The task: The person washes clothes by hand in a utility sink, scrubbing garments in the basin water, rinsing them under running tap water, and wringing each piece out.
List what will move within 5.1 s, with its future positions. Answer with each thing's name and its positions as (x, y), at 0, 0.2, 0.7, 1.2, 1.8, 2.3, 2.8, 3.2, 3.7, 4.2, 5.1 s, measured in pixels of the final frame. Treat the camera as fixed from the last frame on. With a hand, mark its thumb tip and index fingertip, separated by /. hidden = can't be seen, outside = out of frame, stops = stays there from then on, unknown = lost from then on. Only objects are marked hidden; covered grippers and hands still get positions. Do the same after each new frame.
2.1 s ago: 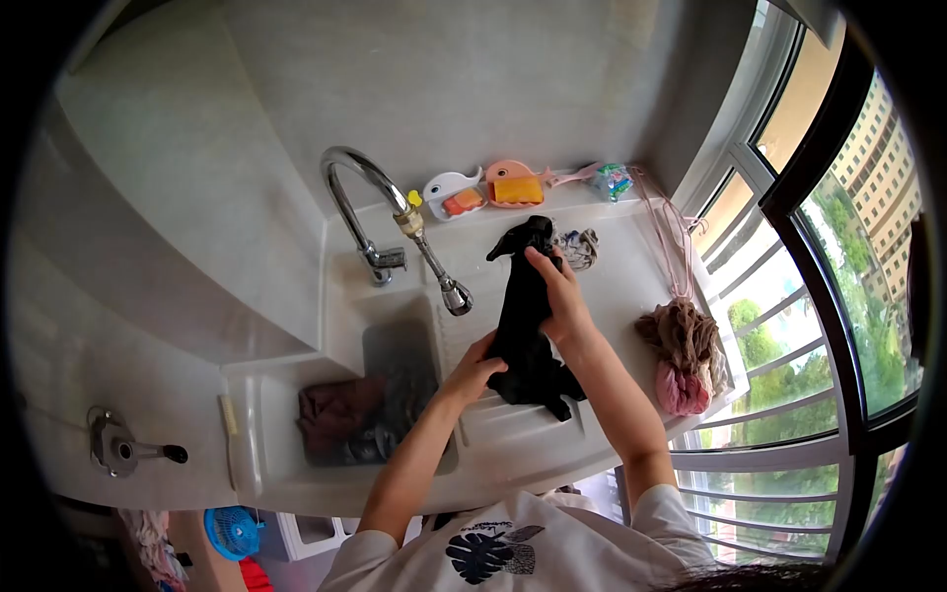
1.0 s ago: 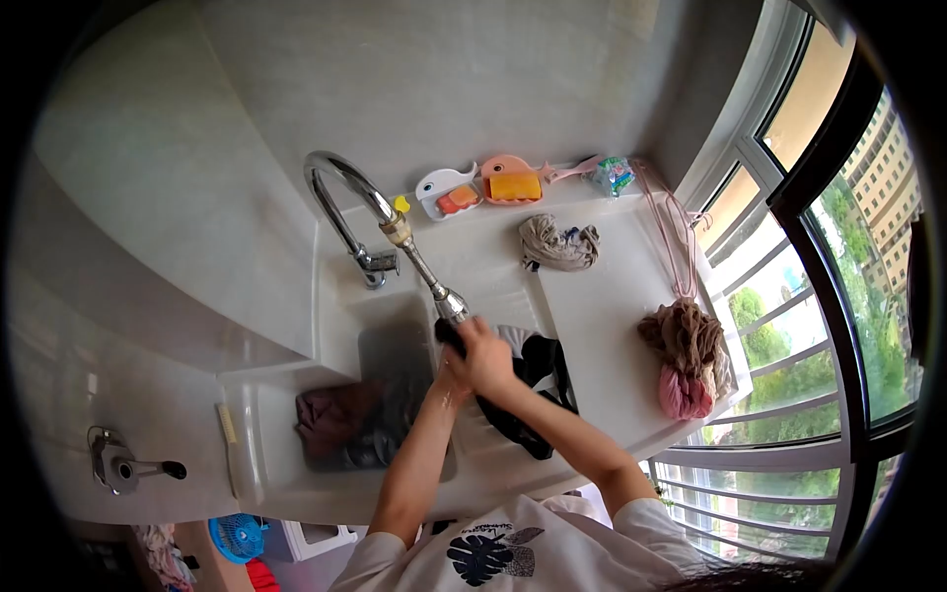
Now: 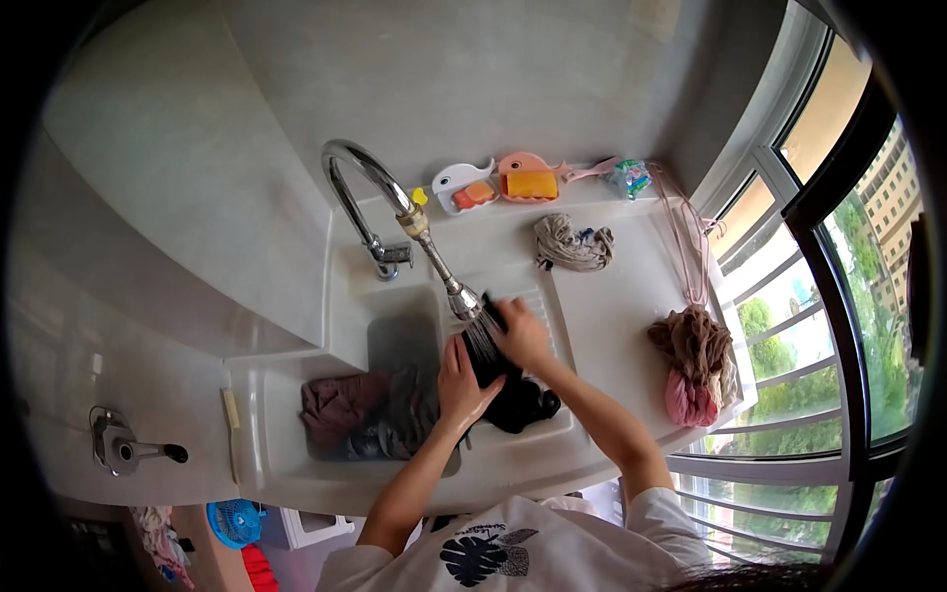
black bra with pale gray lining: (505, 373) (506, 384) (510, 371) (509, 362) (509, 375) (503, 394) (505, 390) (500, 393) (495, 381) (510, 391) (502, 370)
left hand: (500, 376)/(460, 338) (501, 380)/(458, 343) (501, 376)/(460, 338) (497, 378)/(456, 342) (442, 311)/(458, 305) (470, 305)/(488, 299) (481, 304)/(498, 303) (480, 306)/(495, 305) (457, 306)/(479, 298) (460, 306)/(473, 307) (468, 325)/(482, 318)
right hand: (494, 323)/(502, 305) (482, 355)/(489, 331) (487, 303)/(497, 291) (507, 272)/(517, 269) (517, 352)/(516, 328) (463, 343)/(477, 320) (483, 297)/(497, 291) (483, 308)/(494, 304) (498, 293)/(501, 286) (448, 353)/(458, 344) (509, 292)/(512, 290)

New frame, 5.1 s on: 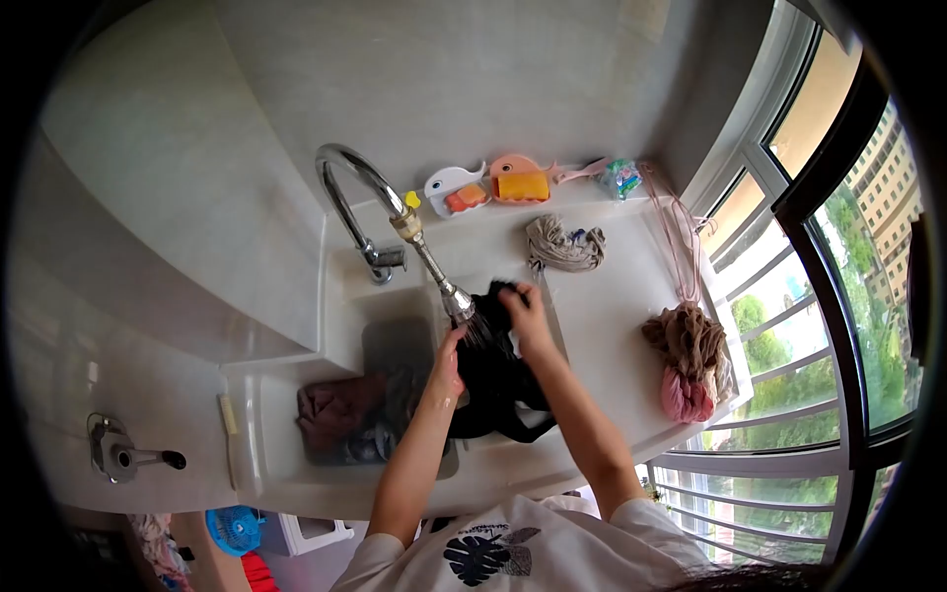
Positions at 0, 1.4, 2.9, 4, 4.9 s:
black bra with pale gray lining: (497, 370) (503, 395) (516, 359) (511, 355) (522, 349)
left hand: (462, 326)/(476, 319) (475, 318)/(490, 313) (491, 314)/(454, 311) (457, 316)/(472, 316) (461, 311)/(466, 315)
right hand: (502, 293)/(506, 291) (469, 325)/(475, 311) (510, 301)/(532, 274) (505, 326)/(496, 314) (510, 298)/(511, 273)

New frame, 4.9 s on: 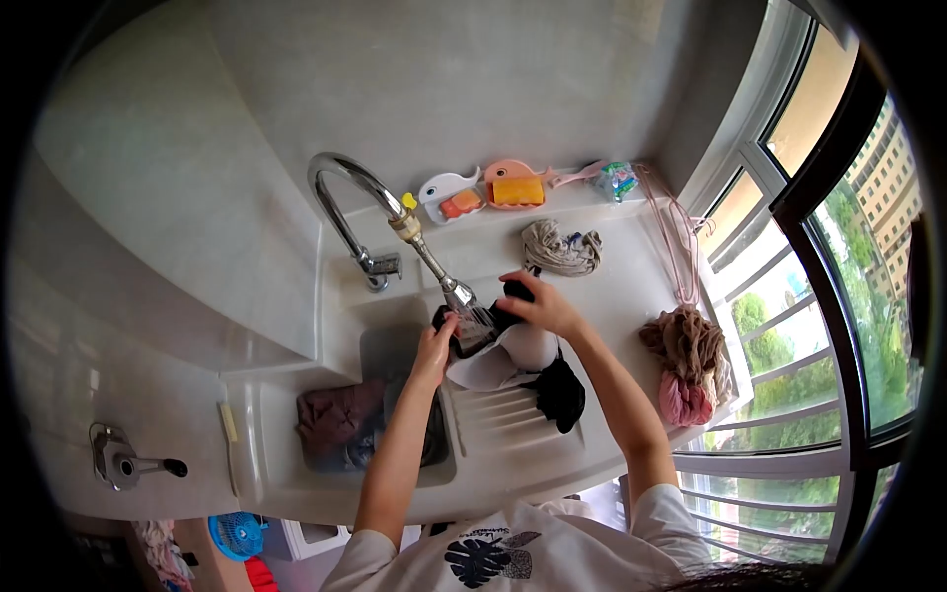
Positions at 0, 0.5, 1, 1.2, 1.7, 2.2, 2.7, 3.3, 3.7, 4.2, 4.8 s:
black bra with pale gray lining: (518, 355) (501, 359) (516, 355) (521, 360) (510, 359) (502, 346) (491, 342) (509, 337) (488, 353) (521, 358) (500, 346)
left hand: (457, 318)/(462, 322) (426, 315)/(422, 299) (464, 309)/(480, 305) (465, 304)/(478, 302) (476, 327)/(469, 315) (422, 315)/(413, 301) (424, 312)/(400, 304) (430, 325)/(431, 328) (444, 313)/(478, 327) (462, 305)/(483, 306) (451, 301)/(471, 298)
right hand: (505, 304)/(506, 279) (509, 334)/(500, 323) (450, 364)/(456, 353) (465, 314)/(477, 314) (500, 300)/(503, 292) (543, 303)/(543, 279) (508, 345)/(514, 328) (522, 329)/(529, 308) (491, 346)/(488, 325) (451, 337)/(463, 336) (488, 293)/(522, 263)

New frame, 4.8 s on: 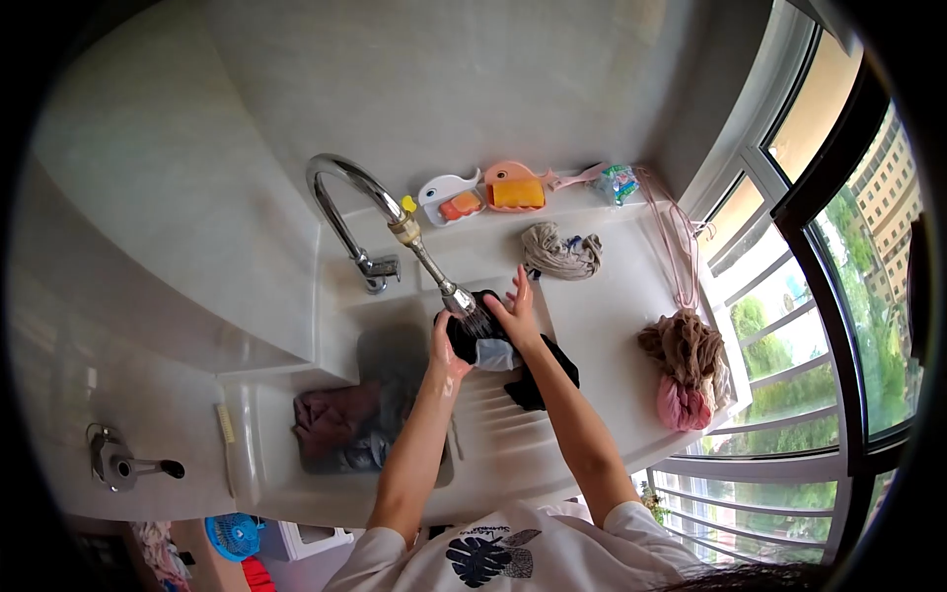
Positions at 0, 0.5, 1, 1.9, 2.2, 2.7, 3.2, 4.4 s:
black bra with pale gray lining: (499, 349) (499, 338) (497, 347) (502, 360) (517, 364) (499, 348) (496, 362) (513, 289)
left hand: (450, 304)/(470, 301) (454, 339)/(449, 342) (456, 330)/(469, 308) (503, 320)/(497, 312) (497, 315)/(489, 306) (457, 320)/(455, 283) (488, 305)/(481, 304) (488, 323)/(483, 314)
right hand: (488, 296)/(521, 267) (497, 342)/(498, 315) (482, 339)/(492, 306) (467, 356)/(466, 350) (461, 352)/(473, 344) (480, 335)/(470, 338) (479, 348)/(469, 349) (514, 263)/(506, 268)

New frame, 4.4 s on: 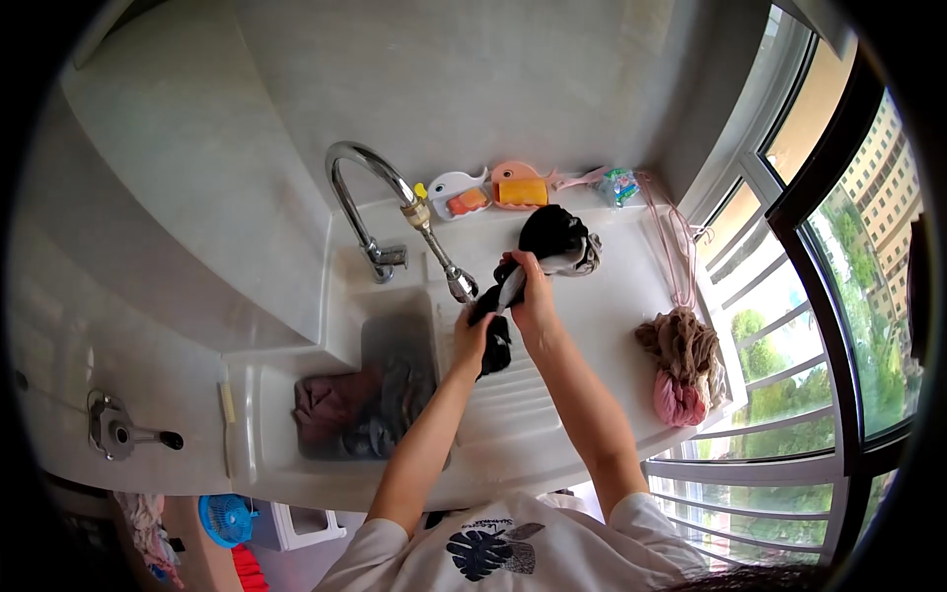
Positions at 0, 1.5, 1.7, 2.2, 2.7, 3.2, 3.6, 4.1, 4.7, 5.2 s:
black bra with pale gray lining: (515, 278) (501, 291) (498, 291) (499, 296) (523, 299) (507, 325) (504, 341) (496, 344) (519, 338) (526, 343)
left hand: (490, 310)/(485, 302) (459, 292)/(475, 286) (472, 300)/(479, 306) (469, 306)/(461, 311) (517, 361)/(521, 342) (469, 333)/(459, 312) (445, 324)/(430, 312) (455, 303)/(449, 290) (464, 288)/(482, 290) (464, 294)/(479, 298)
right hand: (516, 252)/(508, 257) (485, 295)/(488, 286) (478, 300)/(485, 294) (487, 300)/(494, 300) (516, 277)/(506, 283) (527, 310)/(525, 309) (528, 375)/(527, 344) (478, 316)/(476, 307) (471, 288)/(490, 292) (453, 317)/(465, 316)

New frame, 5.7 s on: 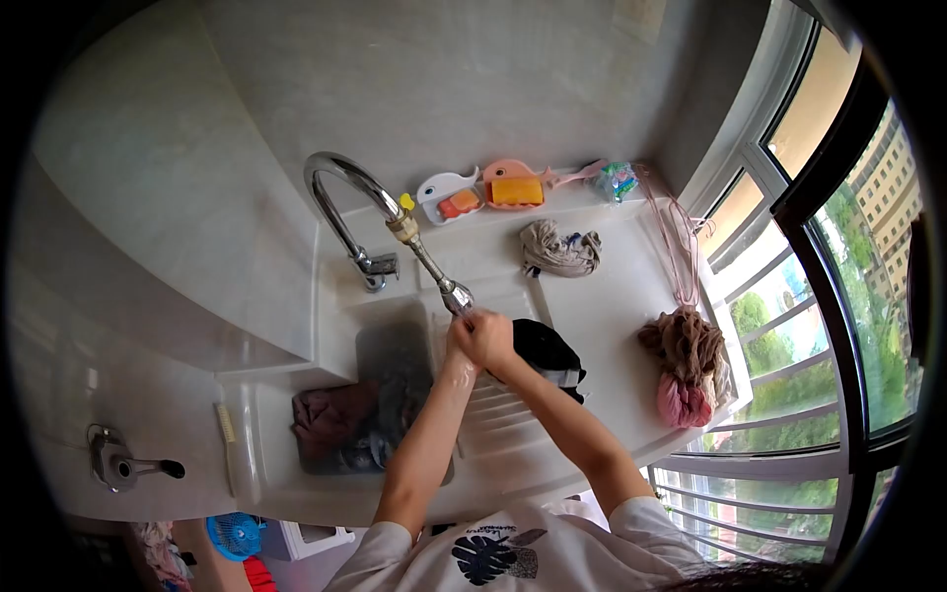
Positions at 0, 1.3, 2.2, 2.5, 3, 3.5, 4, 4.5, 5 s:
black bra with pale gray lining: (530, 352) (513, 359) (493, 358) (497, 360) (496, 370) (490, 359) (500, 372) (526, 330) (492, 313)
left hand: (465, 305)/(479, 308) (492, 352)/(491, 306) (468, 326)/(479, 287) (487, 318)/(480, 310) (491, 305)/(473, 306) (447, 317)/(481, 283) (504, 316)/(494, 315) (510, 358)/(494, 311) (461, 316)/(453, 307)
right hand: (457, 323)/(466, 323) (495, 328)/(502, 307) (484, 342)/(480, 353) (463, 355)/(470, 363) (457, 345)/(467, 322) (486, 336)/(469, 355) (459, 359)/(465, 348) (504, 309)/(507, 309) (483, 306)/(493, 293)

